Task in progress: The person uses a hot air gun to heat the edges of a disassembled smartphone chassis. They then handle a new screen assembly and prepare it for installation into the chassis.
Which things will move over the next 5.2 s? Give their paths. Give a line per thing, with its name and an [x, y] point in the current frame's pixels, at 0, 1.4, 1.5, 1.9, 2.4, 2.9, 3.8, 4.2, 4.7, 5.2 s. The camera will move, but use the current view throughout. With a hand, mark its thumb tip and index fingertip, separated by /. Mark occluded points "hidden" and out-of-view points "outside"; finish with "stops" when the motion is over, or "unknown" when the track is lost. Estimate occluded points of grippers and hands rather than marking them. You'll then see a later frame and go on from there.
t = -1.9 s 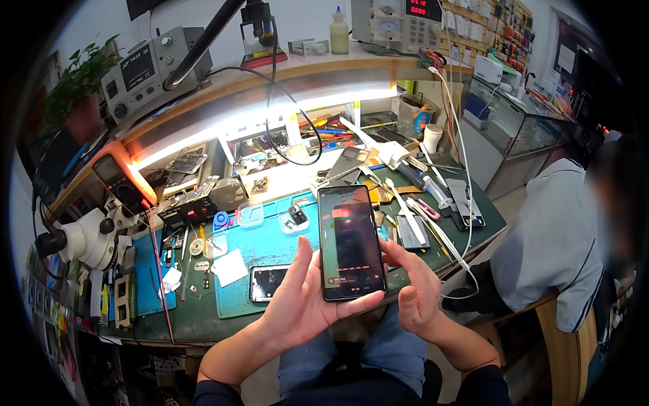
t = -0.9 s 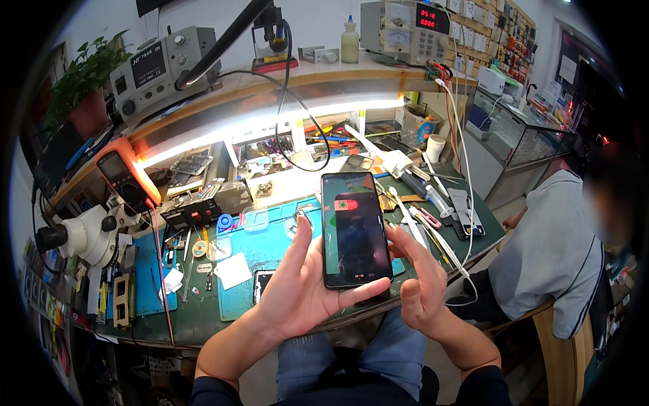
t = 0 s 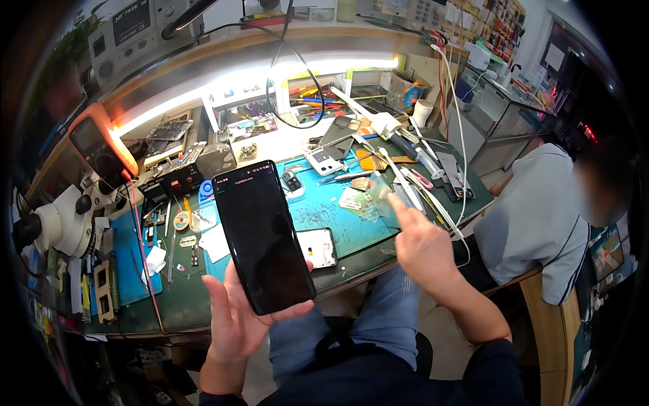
black smartphone: [262, 236] [341, 238] [339, 239] [344, 240] [341, 242] [342, 243] [344, 240] [356, 237] [367, 229] [379, 221]
replacement screen assembly with orange flex cable: [384, 200] [379, 215] [379, 215] [379, 215] [379, 215] [379, 215] [379, 215] [379, 215] [379, 215] hidden
left hand: [198, 272]/[258, 236] [323, 262]/[339, 245] [326, 264]/[338, 246] [330, 266]/[341, 245] [332, 272]/[339, 249] [331, 267]/[339, 248] [310, 255]/[347, 243] [316, 247]/[356, 239] unknown
right hand: [405, 236]/[396, 196] [399, 257]/[389, 238] [387, 275]/[383, 250] [381, 308]/[378, 261] [385, 311]/[379, 260] [389, 298]/[388, 249] [389, 297]/[390, 248] [385, 285]/[392, 228] [388, 268]/[394, 210] [423, 233]/[415, 199]

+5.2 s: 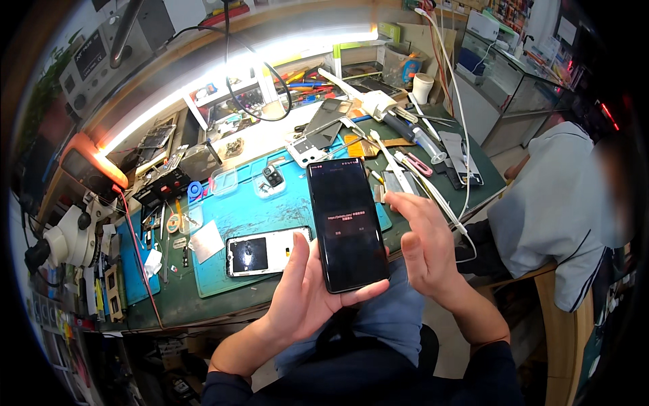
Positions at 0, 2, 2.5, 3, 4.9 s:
black smartphone: [348, 223] [360, 168] [358, 170] [353, 165] hidden
left hand: [293, 227]/[356, 221] [305, 147]/[387, 155] [301, 155]/[379, 160] [289, 146]/[376, 159] unknown
right hand: [399, 239]/[394, 195] [451, 170]/[400, 168] [452, 183]/[402, 174] [458, 179]/[396, 174] unknown

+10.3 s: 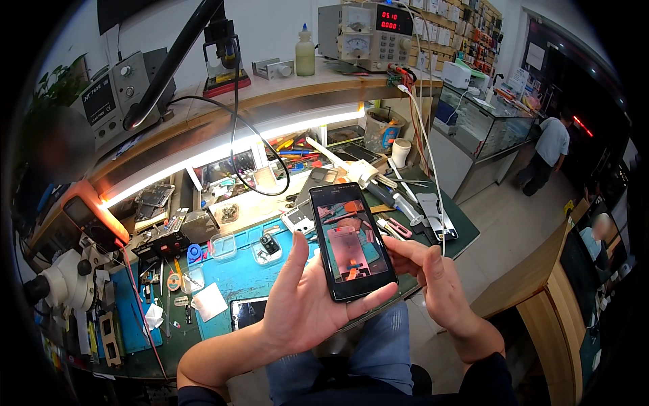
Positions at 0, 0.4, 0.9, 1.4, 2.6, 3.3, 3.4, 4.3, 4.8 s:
black smartphone: [351, 241] [347, 223] [329, 218] [228, 313] [140, 333] stops
replacement screen assembly with orange flex cable: hidden [349, 311] [349, 311] [349, 311] [332, 292] [307, 364] [315, 363] [357, 365] [400, 352]
left hand: [295, 227]/[368, 229] [291, 230]/[354, 226] [290, 245]/[346, 234] [228, 361]/[221, 321] [126, 348]/[116, 330] [294, 329]/[301, 309] [301, 333]/[308, 318] [324, 346]/[322, 341] [330, 355]/[332, 351]
right hand: [439, 248]/[385, 240] [435, 262]/[390, 235] [436, 276]/[397, 251] [330, 305]/[354, 260] [337, 272]/[366, 271] [338, 327]/[334, 313] [340, 337]/[335, 322] [357, 356]/[350, 343] [400, 342]/[390, 333]

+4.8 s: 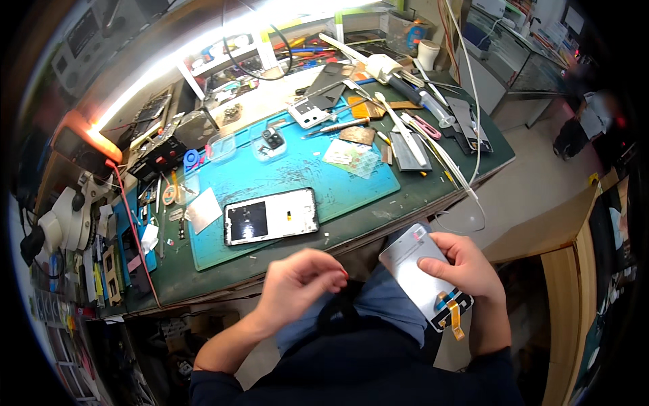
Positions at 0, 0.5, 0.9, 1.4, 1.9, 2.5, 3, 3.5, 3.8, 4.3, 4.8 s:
replacement screen assembly with orange flex cable: [425, 276] [451, 245] [413, 252] [365, 220] [368, 225] [372, 223] [379, 220] [366, 206] [422, 239] [450, 250] [440, 238]
clear protective film with pull tab: hidden hidden hidden hidden hidden hidden hidden hidden hidden [446, 249] [438, 237]
left hand: [336, 274]/[339, 269] [382, 276]/[393, 269] [382, 282]/[392, 264] [370, 271]/[369, 250] [370, 272]/[366, 258] [373, 270]/[369, 257] [369, 257]/[367, 244] [370, 256]/[372, 233] [382, 270]/[395, 243] [379, 262]/[384, 235] [396, 292]/[403, 254]
right hand: [422, 266]/[410, 252] [451, 236]/[444, 219] [422, 237]/[421, 215] [401, 257]/[406, 247] [396, 258]/[403, 246] [398, 252]/[406, 245] [379, 301]/[384, 292] [464, 255]/[466, 248] [408, 281]/[441, 217] [483, 247]/[428, 219] [461, 239]/[439, 201]

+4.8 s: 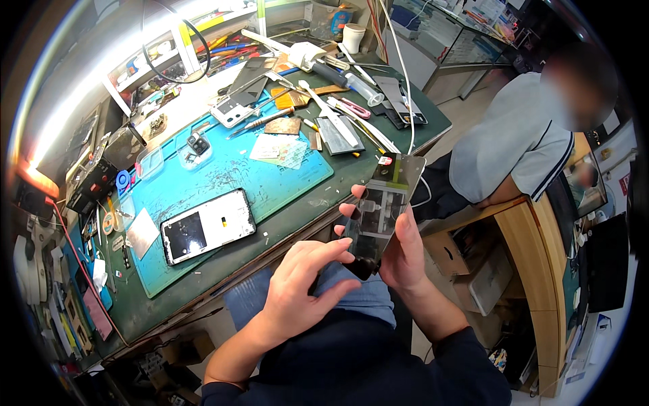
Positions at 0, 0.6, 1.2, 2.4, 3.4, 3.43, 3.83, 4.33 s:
replacement screen assembly with orange flex cable: [382, 215] [369, 233] [353, 264] [348, 255] [380, 251] [380, 252] [375, 263] [376, 270]
clear protective film with pull tab: [382, 215] [369, 233] [353, 264] [344, 252] [320, 266] [338, 255] hidden hidden
left hand: [351, 280]/[348, 240] [347, 270]/[347, 239] [337, 230]/[333, 207] [338, 235]/[337, 206] [290, 213]/[292, 200] [288, 212]/[291, 201] [333, 248]/[305, 191] [327, 255]/[325, 248]
right hand: [407, 213]/[377, 180] [401, 253]/[349, 203] [396, 267]/[325, 251] [341, 280]/[350, 220] [401, 258]/[364, 224] [397, 258]/[364, 224] [384, 272]/[374, 243] [386, 278]/[375, 250]

